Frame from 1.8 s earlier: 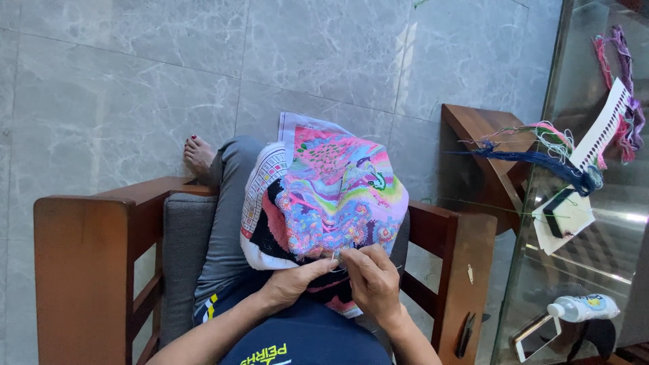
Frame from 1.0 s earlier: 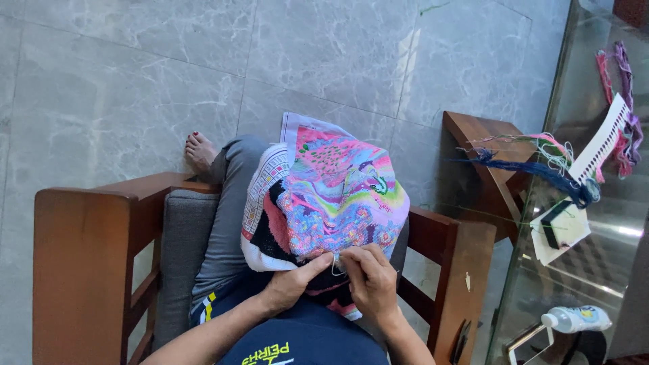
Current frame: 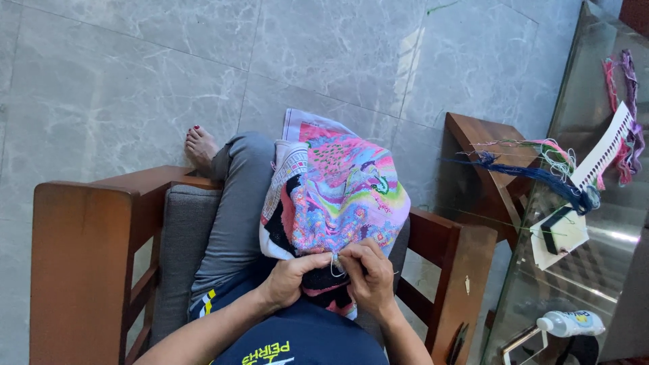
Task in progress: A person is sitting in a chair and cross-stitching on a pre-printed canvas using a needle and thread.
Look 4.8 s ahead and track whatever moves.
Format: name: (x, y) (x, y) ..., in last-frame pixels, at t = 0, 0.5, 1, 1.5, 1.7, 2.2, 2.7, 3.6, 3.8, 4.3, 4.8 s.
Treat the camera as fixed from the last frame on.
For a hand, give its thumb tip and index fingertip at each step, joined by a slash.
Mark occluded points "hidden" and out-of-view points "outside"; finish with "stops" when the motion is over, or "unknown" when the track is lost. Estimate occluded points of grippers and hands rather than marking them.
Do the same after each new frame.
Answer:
needle with pale thread: (336, 262) (339, 263) (345, 260) (335, 258) (343, 257) (371, 252) (345, 254) (345, 248) (343, 250) stops
left hand: (329, 256)/(336, 251) (332, 258)/(336, 253) (337, 257)/(343, 250) (343, 263)/(346, 248) (342, 266)/(345, 251) (343, 267)/(348, 248) (336, 253)/(341, 239) (336, 255)/(335, 237) (330, 253)/(337, 245) stops
right hand: (343, 254)/(342, 256) (346, 256)/(344, 259) (352, 255)/(350, 254) (346, 258)/(341, 257) (348, 253)/(339, 259) (413, 229)/(404, 227) (354, 262)/(348, 252) (353, 258)/(345, 252) stops

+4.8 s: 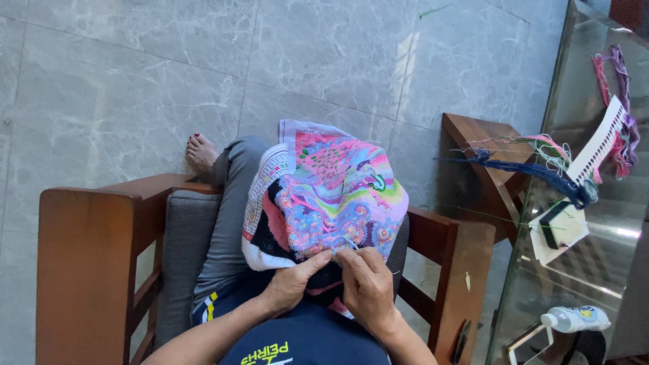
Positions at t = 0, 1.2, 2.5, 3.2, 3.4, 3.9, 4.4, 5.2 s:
needle with pale thread: (338, 248) (336, 252) hidden (343, 261) (342, 288) (353, 280) (347, 254) (342, 253)
left hand: (330, 251)/(333, 241) (329, 252)/(334, 251) (318, 264)/(325, 249) (337, 260)/(340, 254) (331, 261)/(334, 252) (330, 264)/(336, 254) (333, 264)/(338, 253) (335, 264)/(338, 250)
right hand: (346, 258)/(339, 251) (345, 254)/(341, 254) (328, 257)/(326, 254) (357, 257)/(353, 256) (353, 305)/(360, 301) (355, 301)/(351, 306) (355, 263)/(348, 254) (362, 256)/(344, 255)

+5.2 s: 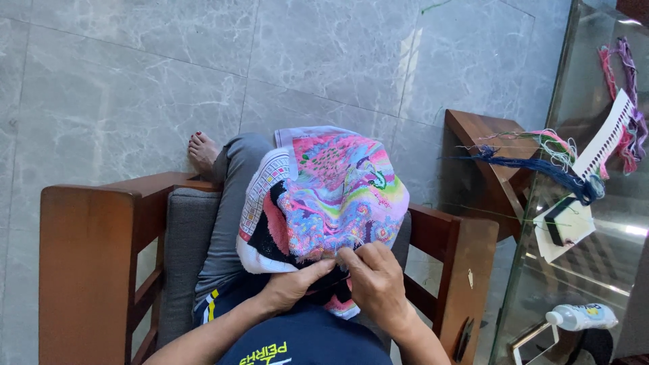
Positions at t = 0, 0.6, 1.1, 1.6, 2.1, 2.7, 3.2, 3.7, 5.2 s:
colorful cross-stitch canvas: (324, 205) (323, 203) (323, 202) (324, 199) (322, 201) (333, 210) (333, 210) (335, 215) (331, 204)
needle with pale thread: (340, 249) (338, 247) (339, 248) (337, 247) (339, 246) hidden hidden (381, 288) (345, 252)
left hand: (334, 260)/(337, 247) (330, 257)/(325, 239) (332, 251)/(328, 228) (334, 251)/(337, 237) (333, 249)/(325, 231) (350, 264)/(347, 259) (343, 269)/(349, 269) (343, 269)/(350, 254) (325, 262)/(335, 250)
right hand: (360, 253)/(342, 251) (345, 247)/(342, 247) (346, 244)/(341, 246) (343, 242)/(339, 242) (347, 243)/(344, 239) (348, 272)/(343, 262) (346, 281)/(341, 259) (409, 316)/(390, 326) (350, 259)/(348, 251)

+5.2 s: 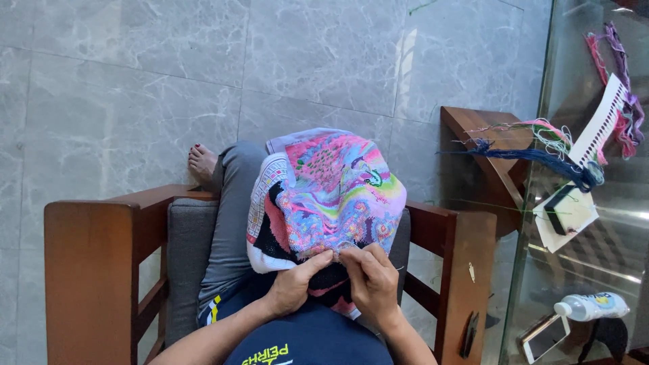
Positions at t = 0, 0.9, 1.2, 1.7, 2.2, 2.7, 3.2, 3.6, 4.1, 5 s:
needle with pale thread: (340, 250) (342, 255) (344, 259) (353, 270) (363, 282) (346, 257) (347, 255) (348, 253) (341, 252) (338, 255)
left hand: (324, 262)/(334, 251) (333, 263)/(340, 253) (336, 271)/(343, 259) (340, 270)/(339, 265) (335, 271)/(343, 262) (339, 270)/(347, 255) (341, 268)/(346, 251) (343, 269)/(347, 255) (325, 259)/(333, 251) (335, 257)/(336, 254)
right hand: (345, 257)/(342, 249) (347, 256)/(348, 252) (350, 257)/(348, 259) (341, 272)/(332, 261) (386, 304)/(380, 308) (357, 266)/(350, 257) (356, 264)/(350, 254) (357, 259)/(345, 255) (345, 257)/(342, 252) (344, 260)/(343, 255)

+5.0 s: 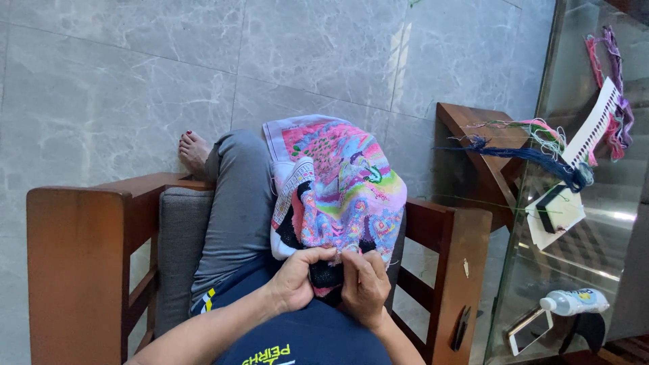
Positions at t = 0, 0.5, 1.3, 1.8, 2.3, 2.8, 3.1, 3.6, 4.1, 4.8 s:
needle with pale thread: (341, 250) (342, 251) hidden hidden (364, 244) (346, 245) stops
left hand: (335, 252)/(335, 249) (336, 253)/(341, 246) (336, 261)/(342, 250) (340, 264)/(348, 251) (339, 260)/(345, 253) (338, 255)/(344, 244) (338, 254)/(344, 242) (336, 256)/(342, 244) (328, 252)/(336, 246) (336, 256)/(345, 249)
right hand: (346, 256)/(346, 251) (345, 259)/(347, 249) (340, 250)/(332, 252) (377, 225)/(372, 231) (377, 250)/(371, 251) (356, 254)/(349, 244) (357, 254)/(349, 243) (356, 252)/(348, 246) (352, 250)/(347, 246) (346, 252)/(347, 247)

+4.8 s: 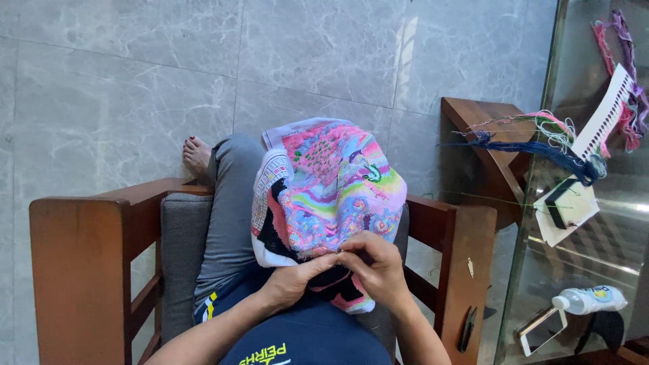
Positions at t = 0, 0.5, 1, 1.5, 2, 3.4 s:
colorful cross-stitch canvas: (329, 201) (323, 203) (325, 205) (324, 203) (322, 203) (302, 238)
needle with pale thread: (339, 250) (342, 266) (346, 282) (337, 257) (334, 257) (296, 284)
left hand: (332, 259)/(342, 251) (339, 265)/(329, 269) (336, 265)/(339, 265) (333, 267)/(342, 255) (333, 265)/(339, 255) (291, 288)/(296, 275)
right hand: (340, 255)/(341, 250) (340, 267)/(328, 262) (364, 305)/(367, 318) (349, 262)/(342, 253) (346, 261)/(340, 254) (302, 289)/(302, 279)

